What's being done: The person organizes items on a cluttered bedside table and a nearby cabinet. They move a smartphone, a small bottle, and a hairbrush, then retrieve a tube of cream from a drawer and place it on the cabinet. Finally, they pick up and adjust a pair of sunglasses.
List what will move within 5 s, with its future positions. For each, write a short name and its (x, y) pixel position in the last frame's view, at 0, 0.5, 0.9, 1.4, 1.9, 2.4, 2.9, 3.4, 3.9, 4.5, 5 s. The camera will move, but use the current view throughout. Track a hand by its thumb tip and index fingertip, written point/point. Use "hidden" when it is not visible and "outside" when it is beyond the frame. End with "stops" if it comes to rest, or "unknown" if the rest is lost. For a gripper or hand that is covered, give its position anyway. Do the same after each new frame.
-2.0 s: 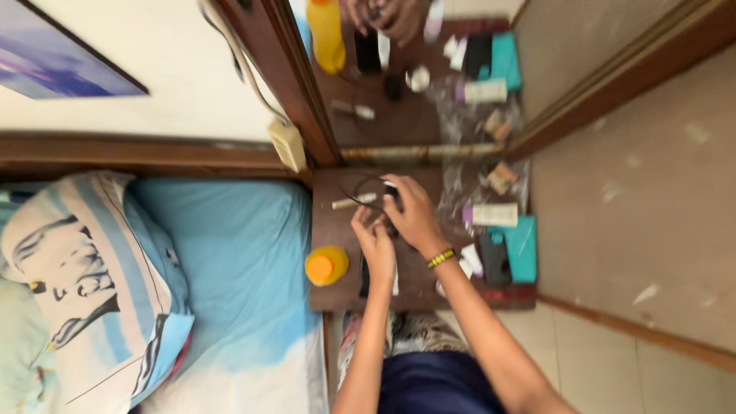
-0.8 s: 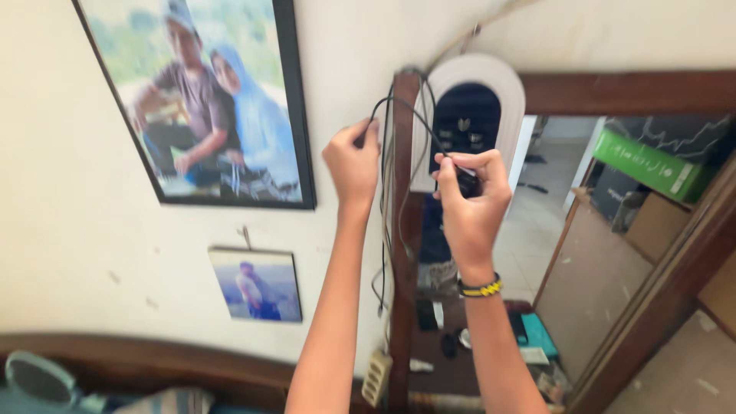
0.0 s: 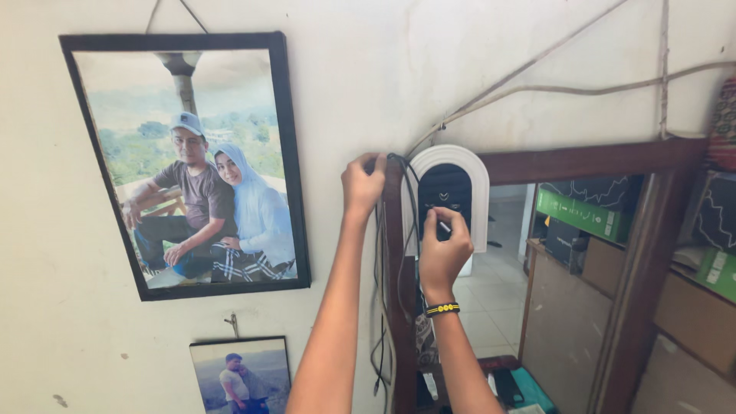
black charger with cable: (412, 184) (411, 198) (412, 216) hidden hidden hidden hidden hidden hidden hidden hidden
left hand: (383, 155)/(378, 156) (391, 156)/(392, 145) (414, 180)/(399, 158) (419, 377)/(416, 362) outside outside outside outside outside outside outside
right hand: (434, 213)/(436, 211) (416, 215)/(423, 213) (432, 226)/(430, 224) (517, 369)/(503, 365) outside outside outside outside outside outside outside

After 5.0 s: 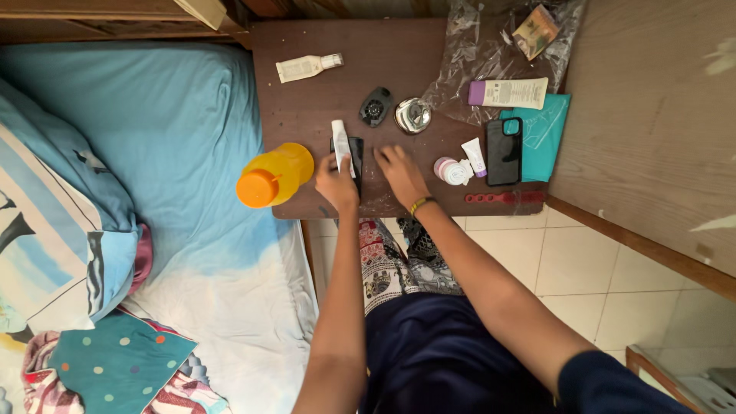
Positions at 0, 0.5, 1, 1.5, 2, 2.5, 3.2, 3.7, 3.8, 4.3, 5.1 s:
white tube with red print: (342, 146) (331, 131) (331, 131) (331, 131) (330, 91) (381, 58) (388, 64) stops
black smartphone: (351, 164) (349, 165) (346, 161) (342, 162) (339, 160) (327, 166) (328, 178) (328, 178) (328, 178) (328, 178) (298, 186)
small black oval gadget: (375, 106) (375, 106) (373, 111) (390, 98) (406, 86) stops
yellow bottle with orange cap: (276, 175) (276, 175) (276, 175) (276, 175) (276, 175) (276, 175) (256, 175) (258, 74) (262, 69) (271, 48) (271, 48)
cream pump tube: (307, 67) (307, 67) (307, 67) (307, 67) (307, 67) (307, 67) (307, 67) (340, 36) (337, 47) (323, 39) (323, 39)
left hand: (347, 156)/(339, 157) (353, 161)/(327, 146) (360, 173)/(314, 158) (360, 174)/(315, 158) (354, 171)/(319, 167) (342, 176)/(312, 172) (275, 170)/(250, 170) (254, 89)/(210, 71) (254, 80)/(207, 59) (270, 105)/(235, 103) (313, 202)/(275, 197)
right hand: (388, 168)/(378, 152) (387, 156)/(384, 145) (387, 108)/(368, 91) (378, 93)/(367, 61) (344, 91)/(339, 87) (381, 89)/(383, 66) (329, 108)/(325, 94) (310, 52)/(311, 36) (310, 51)/(311, 33) (322, 73)/(327, 49) (344, 134)/(351, 110)

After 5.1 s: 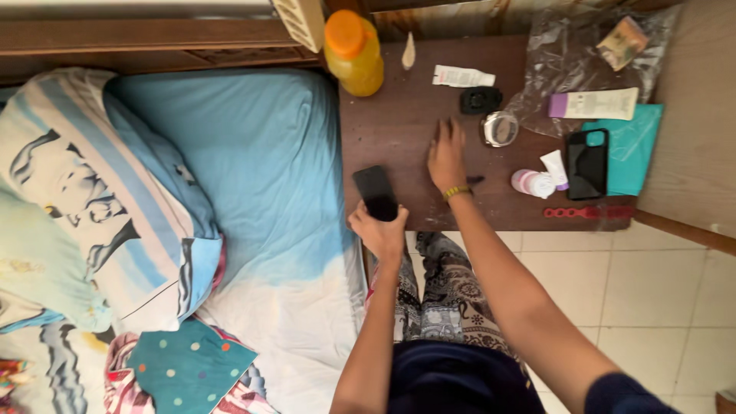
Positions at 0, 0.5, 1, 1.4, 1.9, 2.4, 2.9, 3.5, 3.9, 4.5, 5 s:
black smartphone: (376, 193) (332, 184) (380, 134) (379, 133) (390, 146) stops
dark clump of hair: (475, 179) (475, 179) (483, 167) (493, 172) (469, 161) (437, 199) (425, 223) (442, 217) (532, 222) (515, 227) (495, 261)
left hand: (401, 208)/(363, 201) (357, 198)/(321, 193) (397, 162)/(362, 140) (396, 161)/(363, 136) (434, 199)/(437, 172) (425, 216)/(427, 206) (421, 237)/(420, 222) (435, 244)/(433, 228) (458, 245)/(464, 223) (452, 252)/(453, 231) (475, 255)/(469, 238)
right hand: (435, 142)/(442, 119) (381, 178)/(362, 160) (477, 184)/(480, 168) (496, 184)/(493, 173) (480, 175)/(471, 162) (451, 220)/(441, 205) (444, 241)/(435, 230) (459, 240)/(455, 226) (537, 242)/(533, 230) (532, 250)/(526, 237) (517, 287)/(514, 275)

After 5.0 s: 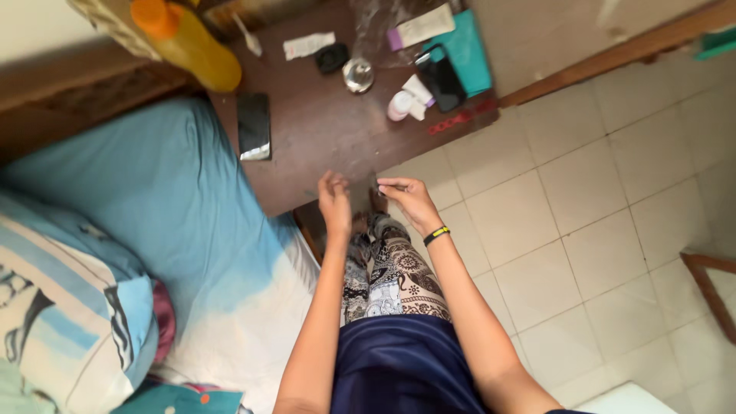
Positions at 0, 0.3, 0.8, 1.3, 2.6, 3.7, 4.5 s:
red hairbrush: (462, 117) (462, 117) (462, 117) (462, 117) (477, 102) (629, 215) outside
dark clump of hair: (374, 184) (435, 194) (631, 264) (613, 237) hidden hidden hidden
left hand: (337, 179)/(332, 168) (428, 185)/(432, 181) (653, 260)/(633, 248) (617, 235)/(615, 229) (469, 120)/(474, 92) (679, 208)/(670, 202) outside
right hand: (384, 191)/(379, 183) (445, 205)/(441, 195) (628, 264)/(627, 258) (622, 235)/(615, 228) (479, 119)/(492, 112) (638, 217)/(641, 211) outside

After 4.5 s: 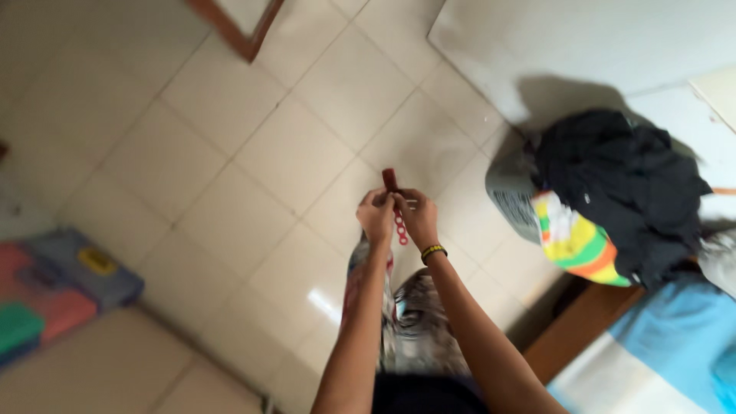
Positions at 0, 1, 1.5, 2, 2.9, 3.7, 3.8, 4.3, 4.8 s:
red hairbrush: (394, 205) (414, 22) (323, 209) stops
left hand: (390, 193)/(387, 189) (410, 27)/(411, 20) (341, 25)/(350, 19) (216, 244)/(207, 212) outside outside outside outside outside
right hand: (399, 194)/(400, 191) (419, 20)/(420, 19) (399, 16)/(381, 13) (310, 115)/(281, 125) outside outside outside outside outside

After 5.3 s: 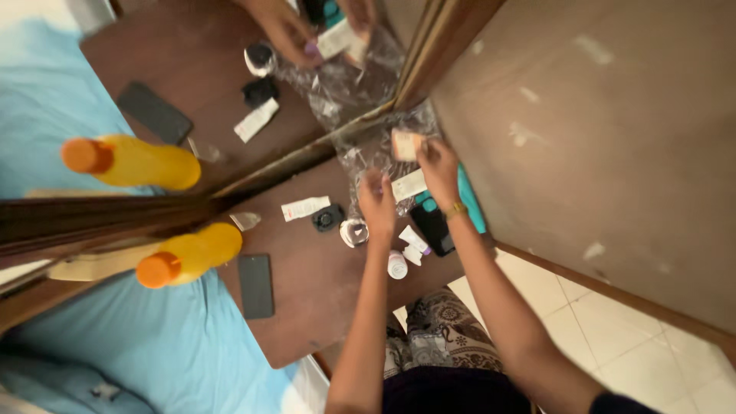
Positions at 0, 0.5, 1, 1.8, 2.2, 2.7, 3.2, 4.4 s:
folded orange banknote: (406, 145) (532, 252) outside outside hidden hidden hidden hidden
left hand: (388, 176)/(379, 168) (527, 277)/(526, 273) outside outside outside unknown
right hand: (418, 150)/(418, 146) (569, 279)/(575, 264) outside outside unknown

